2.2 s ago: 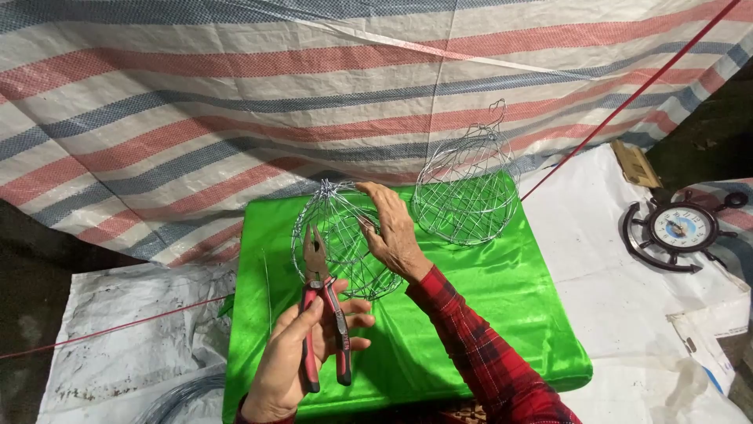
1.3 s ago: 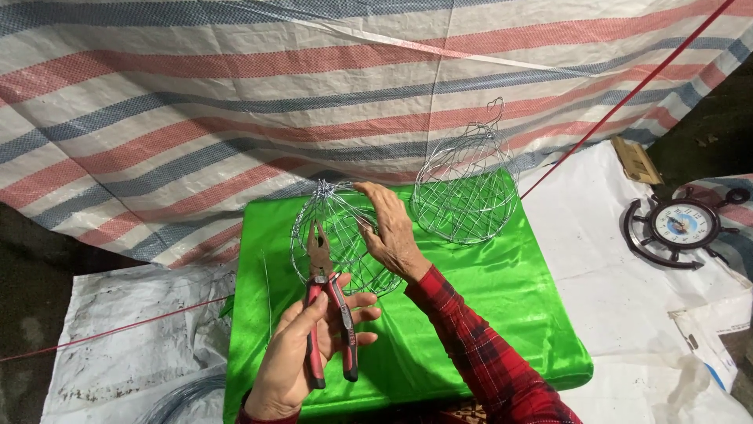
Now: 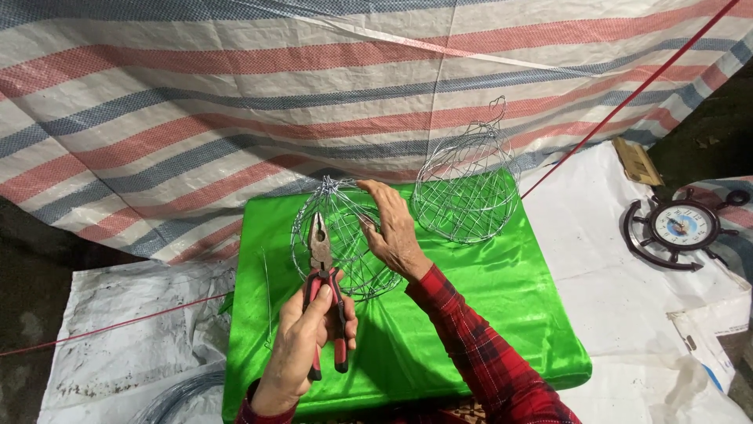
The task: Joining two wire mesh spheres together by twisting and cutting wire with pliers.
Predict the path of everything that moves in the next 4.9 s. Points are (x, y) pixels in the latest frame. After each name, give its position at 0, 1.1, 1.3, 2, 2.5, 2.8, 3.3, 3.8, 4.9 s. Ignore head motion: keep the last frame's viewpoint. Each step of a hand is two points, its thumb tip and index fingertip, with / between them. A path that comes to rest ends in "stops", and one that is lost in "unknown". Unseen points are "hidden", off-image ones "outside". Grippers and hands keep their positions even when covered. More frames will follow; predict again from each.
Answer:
red-handled pliers: (324, 278) (317, 325) (319, 321) (314, 311) (316, 309) (313, 308) (319, 303) stops
left hand: (327, 289)/(345, 275) (317, 338)/(343, 323) (318, 332)/(345, 317) (314, 323)/(338, 307) (317, 323)/(337, 302) (316, 321)/(332, 316) (324, 317)/(343, 311) (327, 314)/(343, 306) (326, 315)/(345, 300)

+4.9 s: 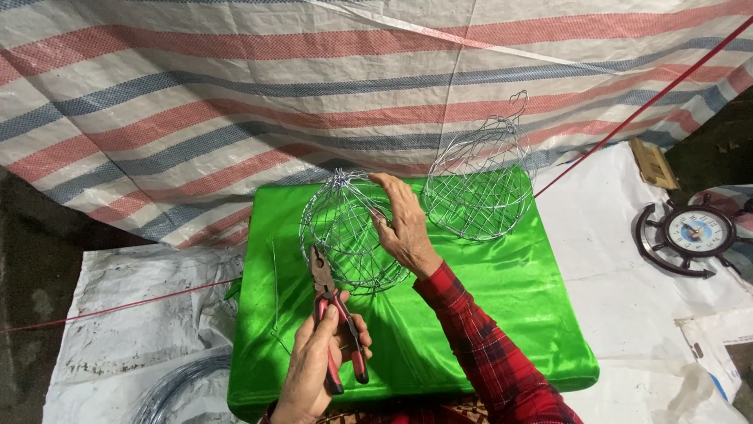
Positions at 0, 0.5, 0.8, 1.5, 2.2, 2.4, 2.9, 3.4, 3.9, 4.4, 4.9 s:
red-handled pliers: (327, 300) (325, 329) (324, 334) (330, 345) (340, 338) (336, 329) (334, 325) stops
left hand: (332, 309)/(351, 295) (337, 345)/(350, 329) (337, 357)/(347, 332) (343, 371)/(353, 342) (346, 363)/(359, 336) (340, 350)/(356, 326) (336, 344)/(353, 322) stops

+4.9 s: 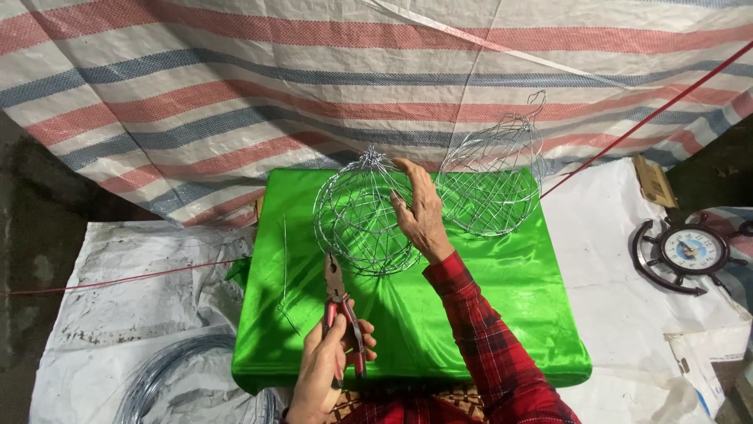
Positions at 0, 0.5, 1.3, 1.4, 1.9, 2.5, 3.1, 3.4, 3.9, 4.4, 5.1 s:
red-handled pliers: (338, 303) (332, 311) (341, 296) (342, 295) (340, 292) (347, 290) (344, 289) (348, 288) stops
left hand: (341, 318)/(356, 303) (331, 328)/(350, 311) (340, 314)/(358, 299) (340, 311)/(360, 298) (337, 310)/(358, 296) (349, 310)/(364, 298) (346, 310)/(361, 297) (352, 308)/(365, 299) (361, 305)/(374, 295) (358, 306)/(368, 298) (353, 307)/(363, 305)

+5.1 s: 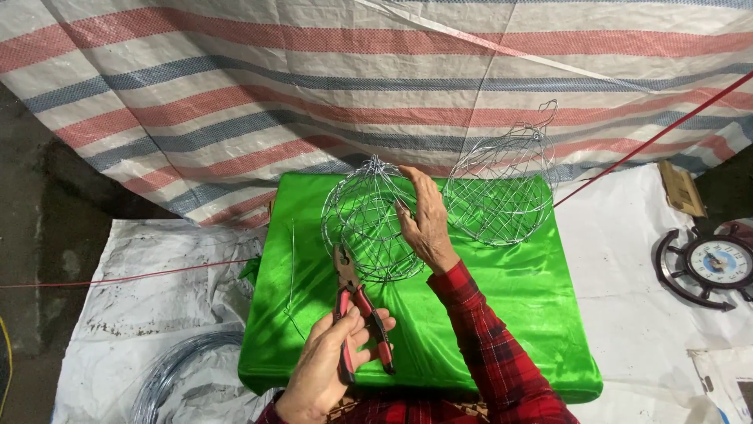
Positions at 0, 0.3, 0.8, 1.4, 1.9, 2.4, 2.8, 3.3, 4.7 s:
red-handled pliers: (351, 292) (345, 290) (343, 291) (342, 292) (338, 302) (339, 285) (340, 280) (338, 280) (390, 303)
left hand: (355, 314)/(365, 312) (348, 311)/(360, 307) (344, 309)/(360, 309) (346, 310)/(358, 308) (333, 321)/(355, 307) (334, 303)/(355, 294) (338, 300)/(357, 284) (342, 300)/(354, 293) (391, 325)/(405, 308)
right hand: (396, 200)/(401, 169) (396, 200)/(401, 169) (395, 200)/(399, 170) (394, 200)/(398, 169) (398, 200)/(401, 170) (401, 202)/(403, 170) (398, 201)/(401, 170) (398, 200)/(401, 171) (394, 349)/(384, 339)

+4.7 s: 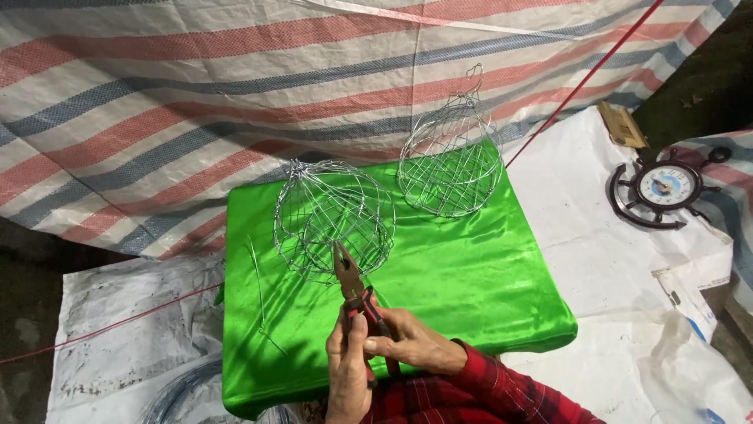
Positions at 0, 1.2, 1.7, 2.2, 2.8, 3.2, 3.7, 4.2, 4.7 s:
red-handled pliers: (356, 300) (395, 263) (397, 261) (398, 262) (403, 270) (403, 250) (403, 236) (408, 233) (415, 249)
left hand: (361, 322)/(374, 301) (350, 201)/(284, 181) (353, 203)/(288, 180) (349, 203)/(290, 186) (349, 201)/(286, 185) (348, 200)/(290, 188) (348, 203)/(290, 188) (349, 202)/(292, 187) (347, 217)/(276, 193)
right hand: (367, 345)/(356, 338) (398, 288)/(388, 283) (399, 286)/(395, 278) (399, 287)/(392, 277) (406, 292)/(394, 286) (408, 272)/(395, 262) (410, 257)/(401, 252) (416, 250)/(411, 249) (417, 271)/(410, 264)

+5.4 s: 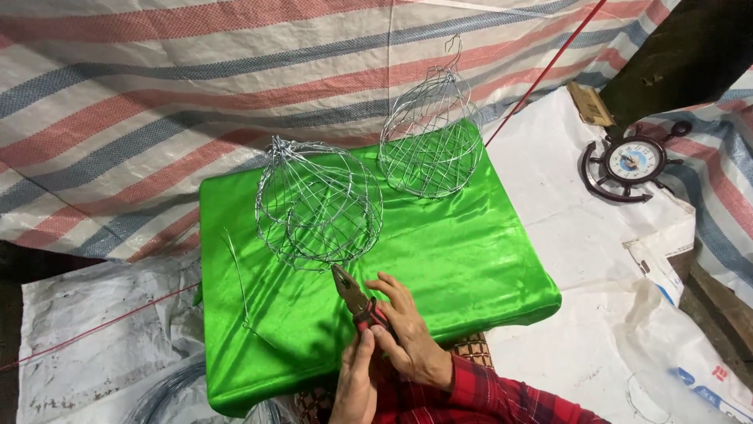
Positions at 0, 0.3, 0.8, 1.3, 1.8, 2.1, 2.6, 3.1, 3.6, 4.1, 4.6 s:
red-handled pliers: (365, 313) (368, 321) (351, 320) (343, 325) (340, 315) (338, 313) stops
left hand: (369, 336)/(388, 321) (381, 355)/(384, 340) (365, 347)/(370, 330) (354, 351)/(361, 332) (352, 341)/(360, 329) (348, 337)/(358, 323) (349, 333)/(357, 320) (348, 336)/(357, 323) (350, 333)/(358, 314) stops
right hand: (371, 330)/(361, 312) (386, 300)/(380, 264) (320, 195)/(332, 146) (312, 189)/(324, 139) stops

